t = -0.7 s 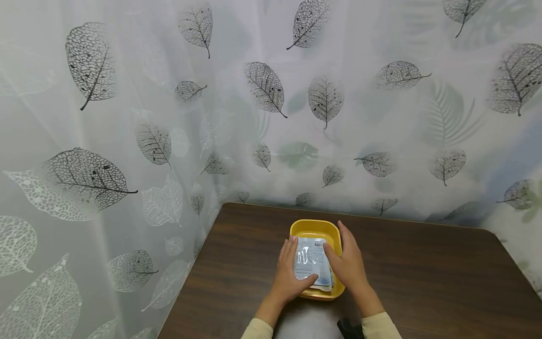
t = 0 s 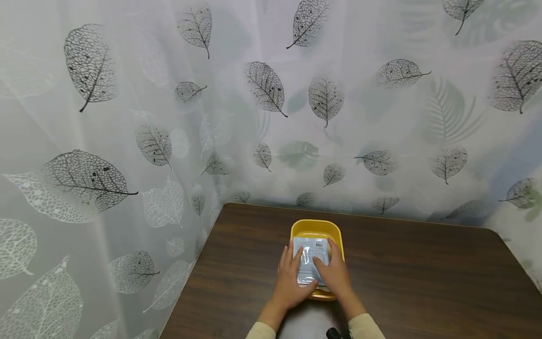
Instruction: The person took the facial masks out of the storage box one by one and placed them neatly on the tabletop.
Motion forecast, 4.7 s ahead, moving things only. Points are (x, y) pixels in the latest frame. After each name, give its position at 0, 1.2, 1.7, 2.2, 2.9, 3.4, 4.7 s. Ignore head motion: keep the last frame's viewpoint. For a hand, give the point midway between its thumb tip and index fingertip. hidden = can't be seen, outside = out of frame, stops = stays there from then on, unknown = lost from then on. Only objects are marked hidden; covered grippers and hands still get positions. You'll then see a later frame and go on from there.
pale blue facial mask packet: (311, 260) (310, 261) (310, 262) (310, 259) (310, 258) (312, 255) (366, 225)
right hand: (324, 249) (322, 253) (321, 254) (321, 251) (319, 253) (327, 249) (383, 222)

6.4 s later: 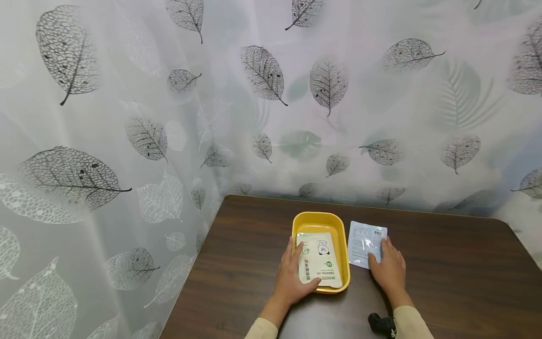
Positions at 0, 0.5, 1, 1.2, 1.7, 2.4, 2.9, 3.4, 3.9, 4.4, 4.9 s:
cream facial mask packet with cartoon: (319, 259) (319, 259) (319, 259) (319, 259) (319, 259) (313, 259) (314, 258) (311, 255) (311, 255) (323, 243) (359, 220)
right hand: (381, 247) (389, 244) (380, 226) (364, 220) (329, 236) (324, 244) (325, 244) (318, 247) (318, 248) (332, 237) (371, 218)

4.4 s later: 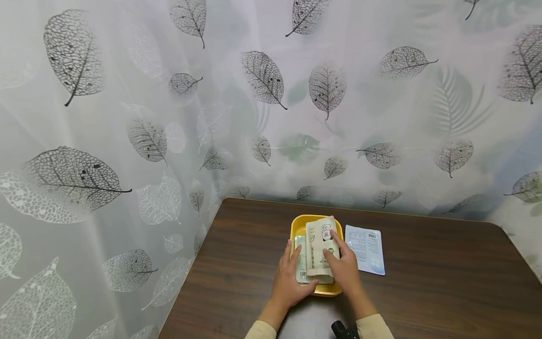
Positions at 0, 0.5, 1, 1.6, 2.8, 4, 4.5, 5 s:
cream facial mask packet with cartoon: (321, 245) (356, 222) (388, 225) (398, 255) (397, 254) (390, 261) stops
right hand: (330, 239) (368, 220) (403, 227) (413, 254) (420, 260) (403, 236) (340, 233) (322, 245)

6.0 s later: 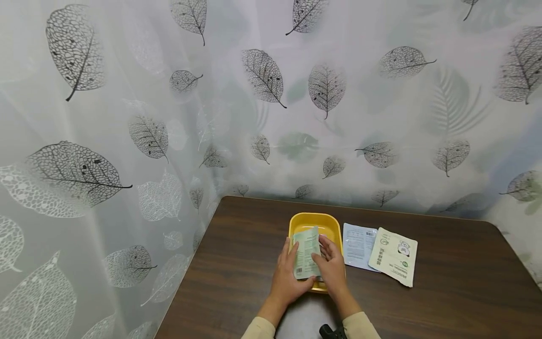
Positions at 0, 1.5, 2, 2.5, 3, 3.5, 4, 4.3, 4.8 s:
light green facial mask packet: (307, 252) (323, 235) (356, 216) (396, 216) (417, 241) (420, 258) stops
right hand: (318, 244) (333, 234) (369, 215) (412, 216) (434, 240) (439, 257) (434, 262) stops

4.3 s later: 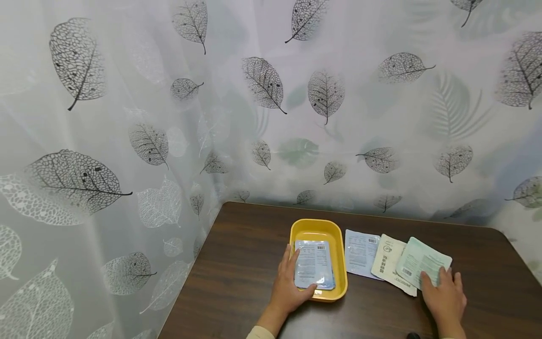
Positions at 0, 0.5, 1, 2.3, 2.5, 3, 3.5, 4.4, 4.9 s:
right hand: (438, 270) (436, 271) (436, 271) (406, 232) (375, 229) (334, 238) (324, 250) (315, 252) (313, 254)

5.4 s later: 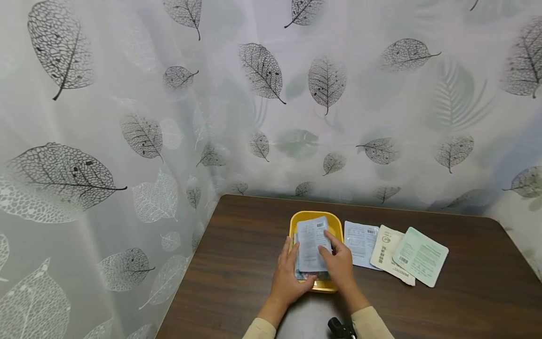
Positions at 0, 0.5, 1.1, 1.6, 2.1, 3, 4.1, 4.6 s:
pale blue facial mask packet: (313, 244) (358, 233) (369, 267) (363, 277) stops
right hand: (325, 237) (375, 226) (386, 259) (377, 267) (376, 270) (383, 268) (357, 225) (328, 232)

